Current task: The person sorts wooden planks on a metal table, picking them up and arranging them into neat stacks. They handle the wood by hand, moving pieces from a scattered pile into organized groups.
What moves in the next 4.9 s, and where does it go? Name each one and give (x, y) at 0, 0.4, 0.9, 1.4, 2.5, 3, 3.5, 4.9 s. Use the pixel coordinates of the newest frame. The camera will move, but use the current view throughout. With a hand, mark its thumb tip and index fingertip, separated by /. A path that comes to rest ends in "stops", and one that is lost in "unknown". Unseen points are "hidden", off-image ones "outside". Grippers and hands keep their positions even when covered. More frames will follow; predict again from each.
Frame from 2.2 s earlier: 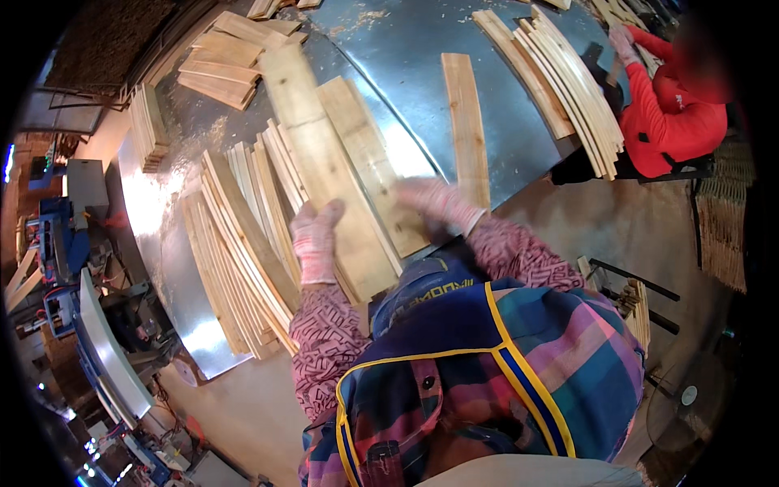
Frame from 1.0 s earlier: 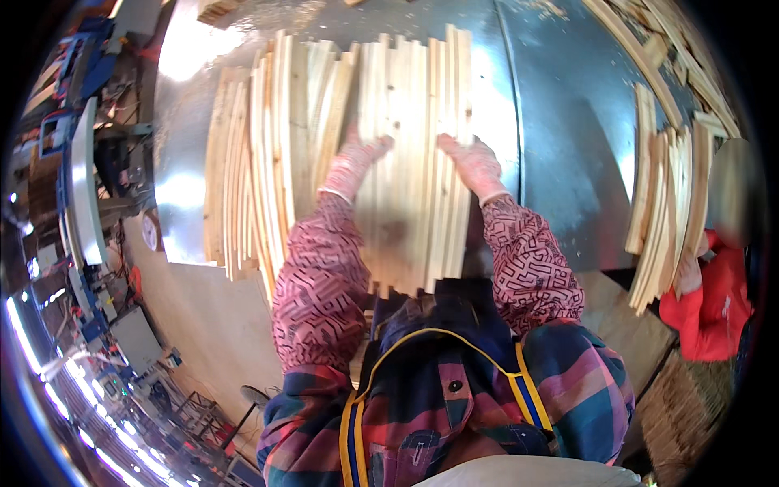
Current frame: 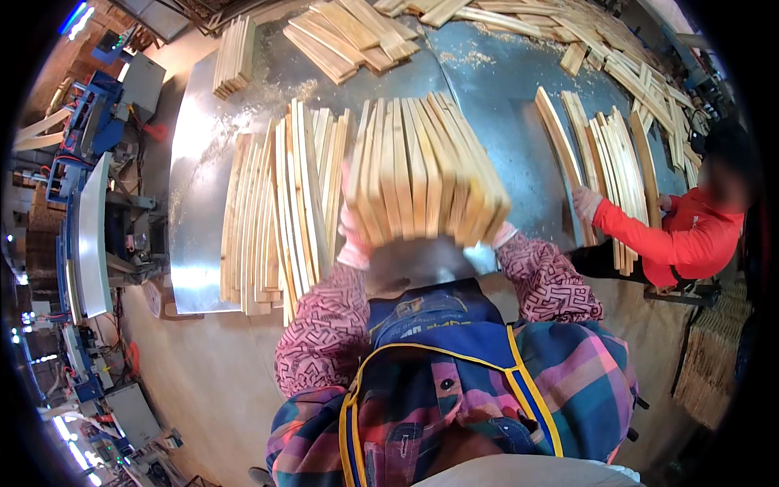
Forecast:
bundle of long pale planks: (424, 177) (418, 196) (412, 201) (414, 202) (378, 205) (376, 201) (394, 200) (394, 200)
single tan plank: hidden hidden hidden hidden hidden (387, 150) (376, 155) (425, 62)
left hand: (350, 182)/(368, 162) (387, 263)/(376, 240) (385, 250)/(359, 245) (390, 256)/(382, 238) (393, 241)/(383, 218) (397, 223)/(379, 200) (332, 233)/(291, 207) (350, 73)/(331, 76)
right hand: (462, 197)/(469, 178) (464, 214)/(466, 204) (442, 176)/(448, 174) (450, 214)/(454, 181) (407, 221)/(422, 218) (428, 225)/(421, 213) (432, 135)/(425, 132) (460, 119)/(467, 105)

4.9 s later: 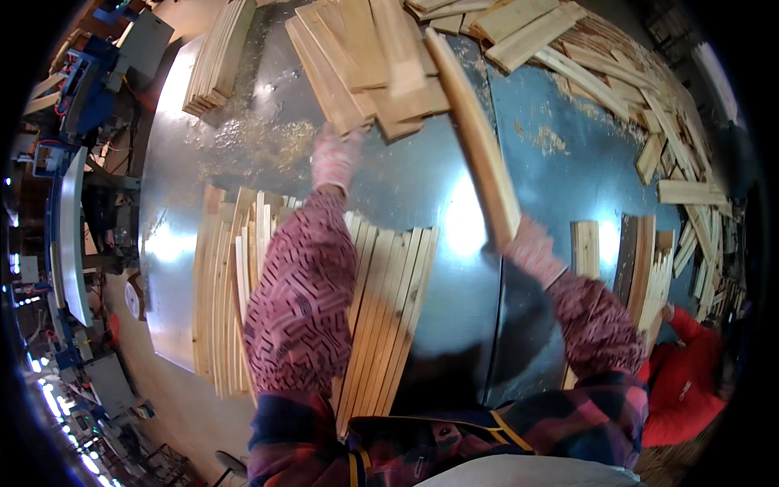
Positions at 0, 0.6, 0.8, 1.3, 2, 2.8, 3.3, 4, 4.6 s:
single tan plank: (475, 134) (444, 72) (429, 53) hidden hidden hidden hidden hidden hidden
bunch of short planks: (365, 61) (361, 68) (374, 67) (402, 82) (409, 91) (400, 102) (391, 93) (370, 95) (362, 99)
left hand: (359, 131)/(332, 123) (341, 96)/(337, 91) (352, 94)/(351, 92) (403, 133)/(367, 114) (407, 123)/(363, 109) (351, 106)/(319, 88) (419, 99)/(373, 98) (388, 90)/(354, 89) (337, 126)/(300, 118)
right hand: (499, 244)/(513, 216) (463, 133)/(471, 112) (441, 102)/(445, 87) (466, 147)/(476, 118) (418, 104)/(447, 93) (435, 122)/(457, 117) (440, 124)/(467, 118) (410, 117)/(435, 112) (394, 123)/(419, 108)

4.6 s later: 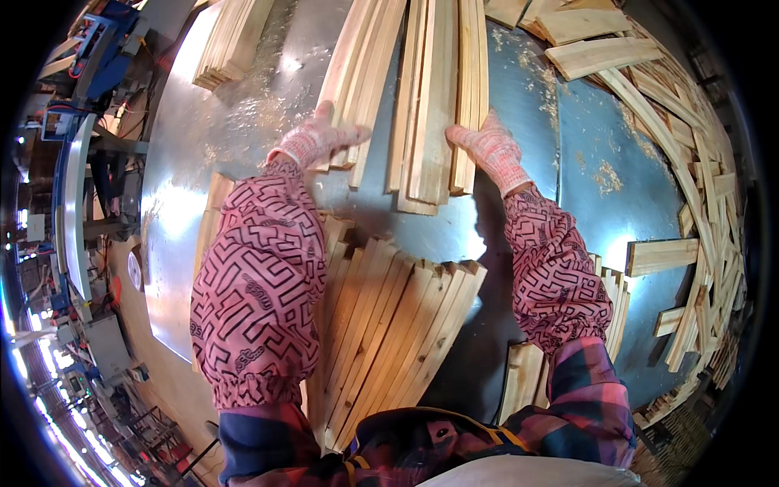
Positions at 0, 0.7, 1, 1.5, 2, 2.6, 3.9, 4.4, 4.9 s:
bunch of short planks: (408, 91) (375, 74) (337, 41) (282, 35) (265, 39) (307, 10) stops
wide pale plank: hidden hidden hidden hidden hidden (598, 55) (502, 127) (538, 14) (545, 28)
long pale plank: hidden hidden hidden hidden hidden (642, 108) (609, 84) (685, 179) (650, 94)
left hand: (375, 124)/(329, 104) (379, 182)/(345, 102) (319, 148)/(291, 80) (289, 79)/(255, 47) (272, 91)/(250, 50) (314, 161)/(309, 105) (537, 192)/(530, 172) (599, 63)/(553, 19) (538, 223)/(539, 188)
right hand: (446, 129)/(474, 113) (391, 159)/(425, 82) (331, 124)/(342, 76) (293, 66)/(308, 30) (279, 70)/(291, 32) (538, 79)/(527, 82) (650, 145)/(656, 120) (672, 229)/(662, 213) (666, 91)/(641, 86)

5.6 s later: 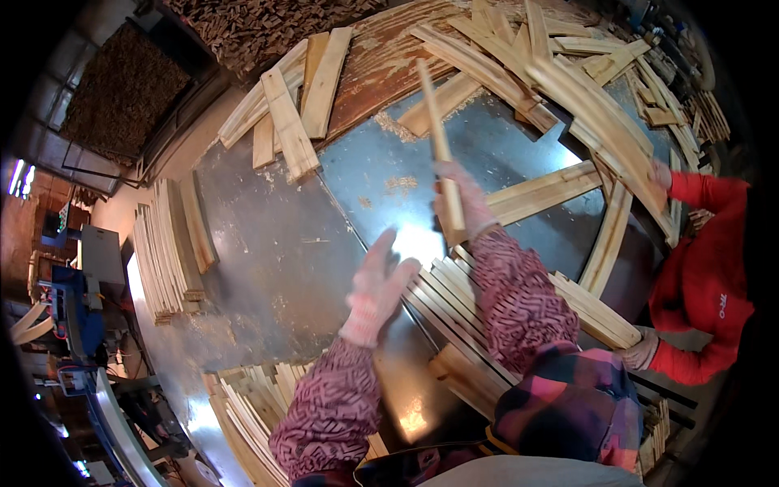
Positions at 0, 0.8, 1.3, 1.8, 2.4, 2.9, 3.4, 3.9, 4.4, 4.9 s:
long pale plank: (441, 152) (507, 119) (401, 288) (408, 427) (412, 428) (378, 439) hidden hidden hidden hidden
long flat plank: (466, 380) (466, 380) (466, 380) (466, 380) (466, 380) (466, 380) (466, 380) (478, 399) (400, 405) (412, 424)
bundle of pale planks on edge: (456, 310) (456, 310) (456, 310) (456, 310) (456, 310) (456, 310) (456, 310) (523, 341) (459, 366) (454, 375)
left hand: (412, 262)/(386, 231) (535, 160)/(520, 163) (414, 406)/(406, 376) outside outside/(300, 481) outside outside (503, 409)/(483, 383) (474, 437)/(429, 417) outside
right hand: (442, 171)/(440, 172) (506, 137)/(514, 116) (417, 338)/(396, 327) (427, 467)/(429, 441) (407, 408)/(406, 402) (372, 448)/(391, 416) (529, 450)/(547, 423) (542, 406)/(541, 396) (487, 391)/(508, 366) (429, 425)/(443, 391)

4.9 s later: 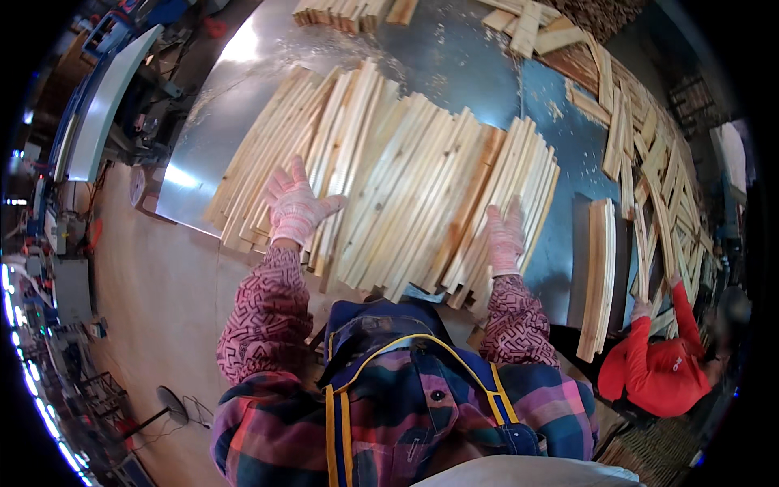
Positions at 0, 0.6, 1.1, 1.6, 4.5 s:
bundle of pale planks on edge: (505, 213) (513, 196) (513, 196) (513, 196) (489, 191)
narrow bundle of planks: (344, 164) (362, 182) (397, 137) (251, 408) hidden
left hand: (334, 196)/(291, 159) (360, 207)/(315, 174) (393, 255)/(296, 227) (278, 438)/(232, 422) (250, 134)/(244, 133)
right hand: (488, 210)/(511, 200) (385, 164)/(411, 166) (427, 191)/(423, 161) (285, 391)/(293, 374) (511, 184)/(521, 204)

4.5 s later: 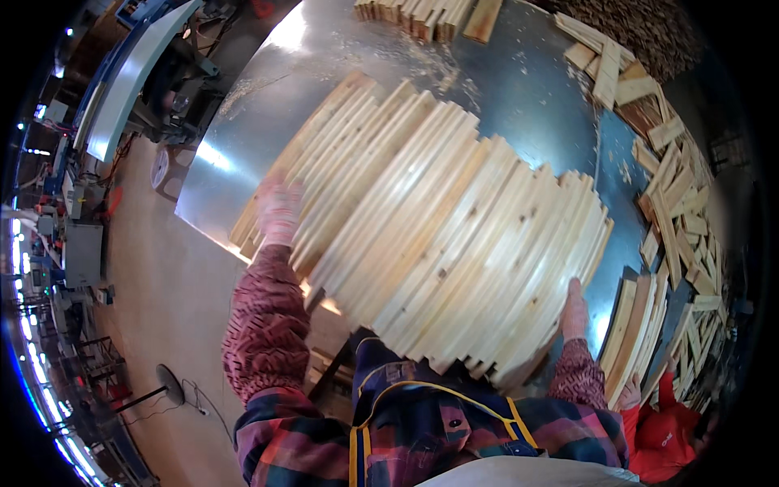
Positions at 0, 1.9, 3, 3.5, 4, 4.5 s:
bundle of pale planks on edge: (542, 274) (452, 196) stops
wide bundle of long planks: (389, 213) (287, 179) (265, 169) (238, 200) (201, 182) (203, 201)
left hand: (292, 180)/(283, 173) (222, 193)/(218, 175) (212, 137)/(232, 144) (186, 180)/(209, 184) (147, 206)/(168, 191) (152, 192)/(159, 175)
right hand: (567, 283)/(569, 295) (349, 284)/(370, 287) (360, 191)/(362, 196) (327, 242)/(337, 231) (308, 213)/(315, 196) (276, 197)/(279, 183)

